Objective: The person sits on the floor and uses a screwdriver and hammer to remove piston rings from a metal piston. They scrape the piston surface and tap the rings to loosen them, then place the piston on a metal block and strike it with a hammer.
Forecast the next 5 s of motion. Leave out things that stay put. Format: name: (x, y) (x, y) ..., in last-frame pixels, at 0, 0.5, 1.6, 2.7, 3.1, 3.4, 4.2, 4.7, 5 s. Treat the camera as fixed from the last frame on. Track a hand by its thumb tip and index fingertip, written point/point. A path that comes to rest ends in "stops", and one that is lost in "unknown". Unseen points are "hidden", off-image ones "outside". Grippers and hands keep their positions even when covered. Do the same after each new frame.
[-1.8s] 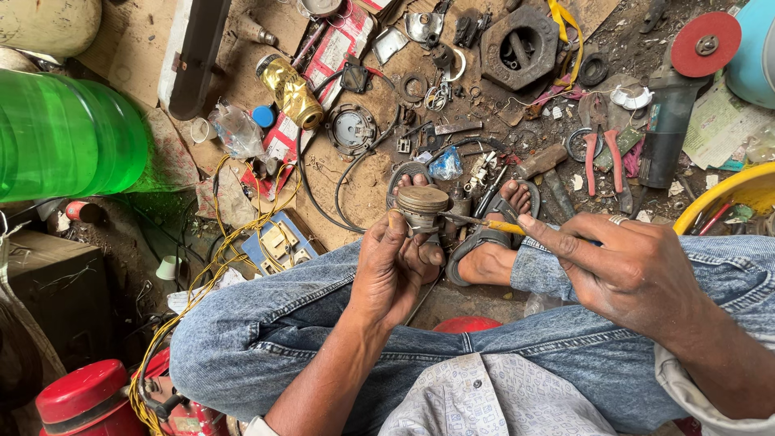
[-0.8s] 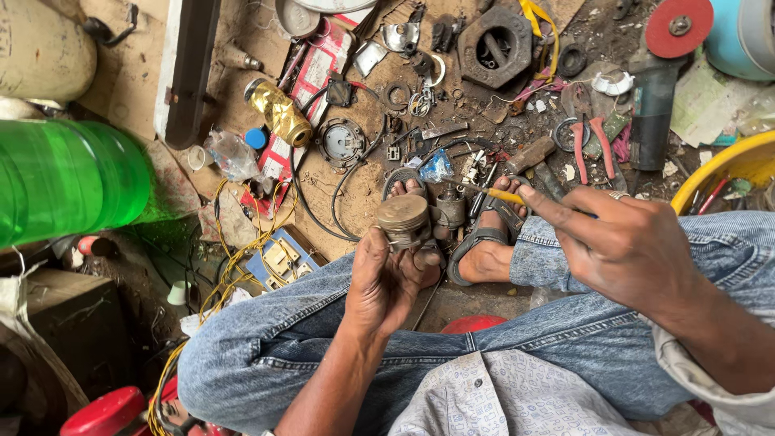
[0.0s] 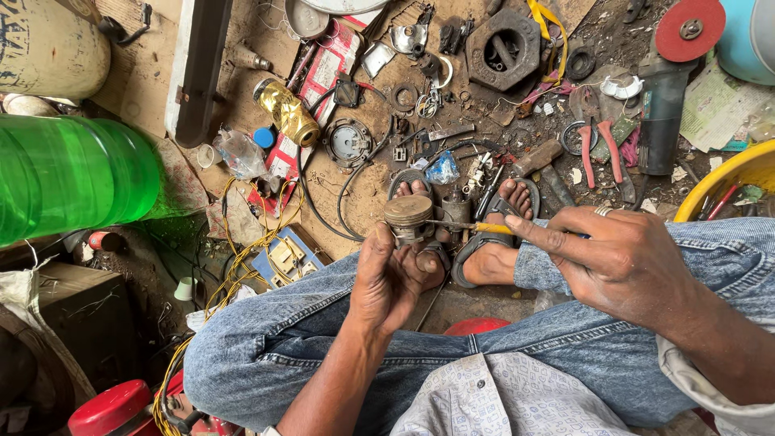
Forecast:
metal piston: (409, 219) (435, 228) (426, 231) (466, 259) (464, 258) (452, 239) (461, 250) (468, 256) (468, 264)
yellow and blue screwdriver: (490, 228) (486, 243) (495, 231) (501, 247) (498, 250) (503, 235) (525, 207) (513, 208) (515, 205)
left hand: (380, 223)/(417, 199) (430, 244)/(427, 202) (451, 257)/(414, 205) (470, 268)/(462, 228) (473, 265)/(461, 221) (472, 264)/(442, 213) (465, 280)/(460, 228) (468, 290)/(472, 233) (473, 298)/(474, 243)
right hand: (561, 251)/(511, 223) (553, 258)/(503, 233) (553, 258)/(514, 224) (501, 273)/(488, 234) (497, 279)/(491, 245) (502, 262)/(501, 242) (522, 228)/(518, 210) (497, 240)/(491, 223) (506, 237)/(501, 219)

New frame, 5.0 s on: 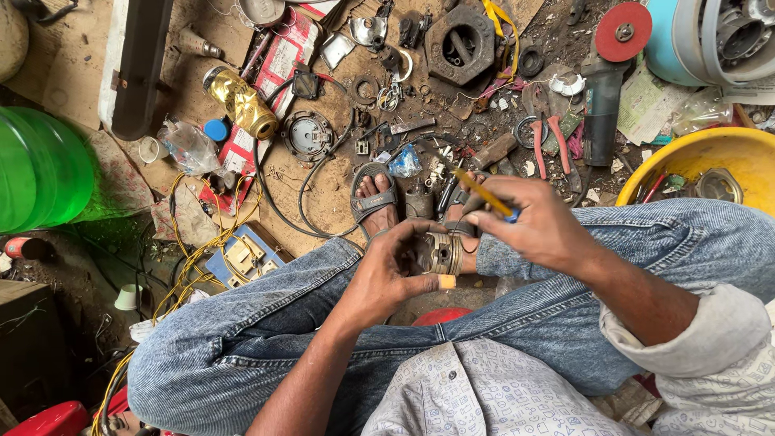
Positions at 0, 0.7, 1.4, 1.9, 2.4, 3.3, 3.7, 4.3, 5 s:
metal piston: (437, 253) (436, 236) (443, 236) (458, 239) (454, 244) (362, 93) (335, 88) (405, 79) (448, 69)
yellow and blue screwdriver: (481, 193) (501, 137) (466, 220) (476, 206) (476, 205) (497, 148) (503, 164) stops
left hand: (444, 287)/(443, 233) (444, 265)/(434, 218) (443, 272)/(428, 206) (441, 271)/(436, 218) (447, 278)/(436, 211) (387, 99)/(354, 75) (349, 95)/(319, 69) (418, 92)/(406, 56) (446, 96)/(438, 54)
right hand: (473, 226)/(468, 208) (475, 163)/(476, 134) (464, 266)/(448, 208) (487, 223)/(458, 227) (479, 228)/(471, 238) (503, 164)/(503, 147) (455, 160)/(447, 146) (436, 156)/(435, 148) (471, 69)/(468, 59)

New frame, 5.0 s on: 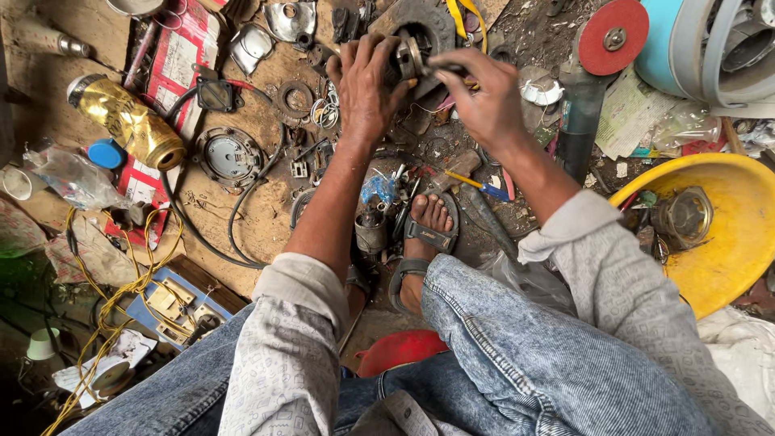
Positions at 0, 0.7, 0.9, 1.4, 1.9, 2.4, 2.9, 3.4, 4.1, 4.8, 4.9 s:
yellow and blue screwdriver: (475, 184) (475, 184) (475, 184) (475, 184) (508, 165) stops
hammer: (476, 200) (476, 200) (476, 200) (476, 200) (476, 200) (477, 196) (407, 94) (383, 98) (408, 93) (457, 108) (470, 118)
left hand: (407, 90)/(393, 38) (408, 86)/(391, 34) (415, 94)/(392, 30) (402, 61)/(403, 45) (404, 57)/(404, 45) (407, 64)/(409, 43) (398, 72)/(398, 64) (397, 76)/(399, 59) (403, 77)/(408, 65) (405, 83)/(405, 44) (393, 79)/(390, 40)
right hand: (440, 74)/(436, 61) (405, 61)/(400, 51) (413, 59)/(402, 47) (447, 85)/(457, 63) (506, 183)/(514, 178) (487, 222)/(497, 208) (455, 131)/(454, 68) (441, 135)/(434, 77) (455, 136)/(453, 80) (492, 147)/(506, 101) (503, 153)/(515, 112)

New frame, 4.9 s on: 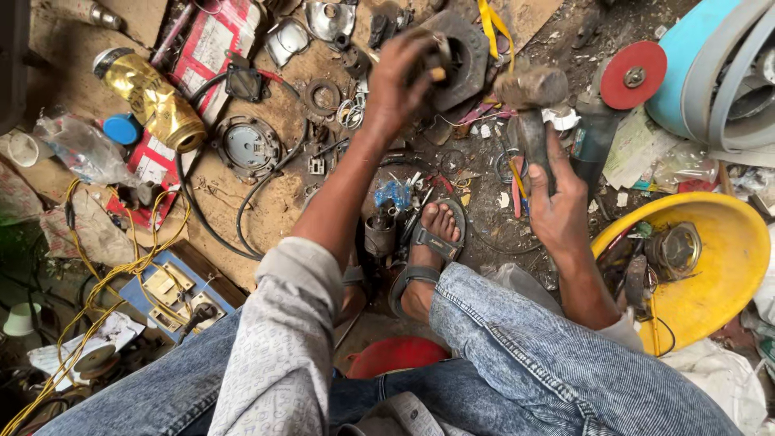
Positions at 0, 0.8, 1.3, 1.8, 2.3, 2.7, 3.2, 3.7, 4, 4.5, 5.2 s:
metal piston: (436, 57) (443, 57) (445, 64) (441, 65) (441, 67) (441, 69) (443, 67) (445, 65) (446, 64) (385, 82) (443, 282)
hammer: (532, 124) (517, 148) (507, 128) (490, 119) (476, 98) (483, 93) (470, 93) (491, 89) (513, 118) (505, 212) (537, 380)
left hand: (429, 75)/(433, 36) (438, 85)/(444, 27) (440, 89)/(444, 40) (440, 91)/(440, 37) (443, 92)/(442, 42) (436, 74)/(444, 50) (443, 74)/(446, 50) (440, 75)/(450, 53) (447, 77)/(450, 55) (352, 78)/(378, 66) (391, 274)/(429, 244)
right hand: (534, 163)/(551, 125) (516, 183)/(530, 151) (509, 169)/(524, 131) (497, 155)/(511, 113) (485, 136)/(500, 92) (494, 140)/(509, 93) (487, 142)/(494, 93) (500, 139)/(515, 90) (515, 162)/(531, 119) (507, 238)/(525, 212) (474, 306)/(474, 270)

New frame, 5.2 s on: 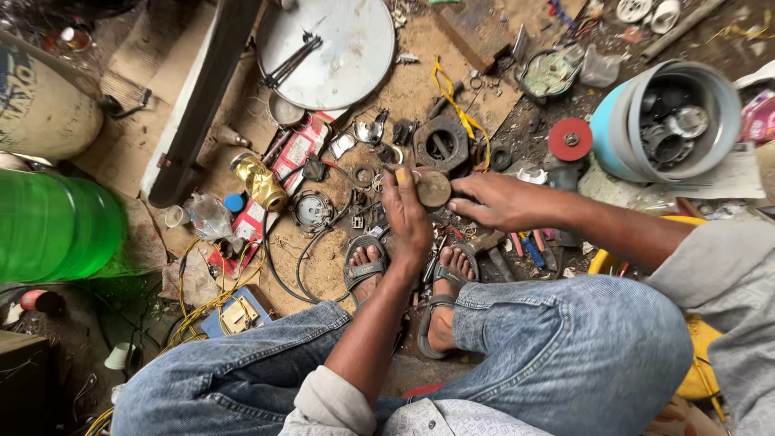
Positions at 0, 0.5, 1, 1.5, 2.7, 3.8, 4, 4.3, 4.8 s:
metal piston: (431, 189) (335, 173) (428, 223) (453, 247) (451, 206) (467, 203) (463, 206) stops
left hand: (402, 172)/(423, 172) (314, 177)/(311, 169) (409, 185)/(439, 194) (432, 192)/(487, 237) (409, 186)/(455, 182) (441, 192)/(455, 193) (437, 189)/(454, 196) stops
right hand: (451, 208)/(451, 200) (467, 233)/(475, 213) (466, 190)/(460, 160) (470, 208)/(468, 205) (469, 227)/(457, 181) (478, 236)/(466, 180) (478, 235)/(465, 184) (481, 245)/(467, 185) (480, 245)/(466, 186)

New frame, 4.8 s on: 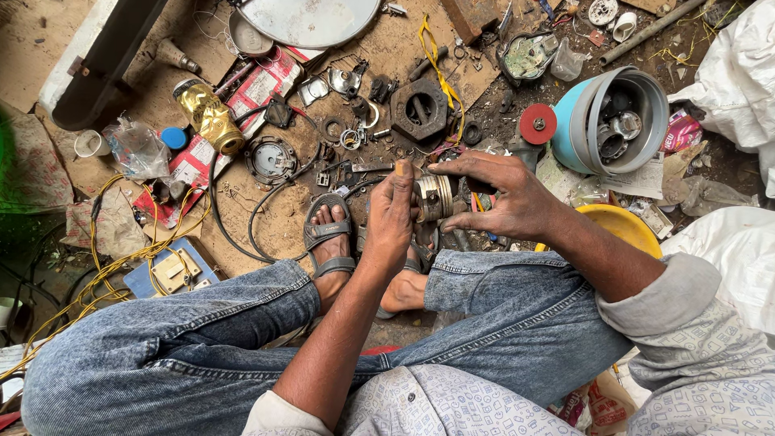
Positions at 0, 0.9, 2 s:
left hand: (402, 168)/(424, 188) (399, 170)/(416, 194) (377, 164)/(384, 188)
right hand: (450, 233)/(437, 170) (447, 235)/(433, 172) (617, 130)/(645, 132)

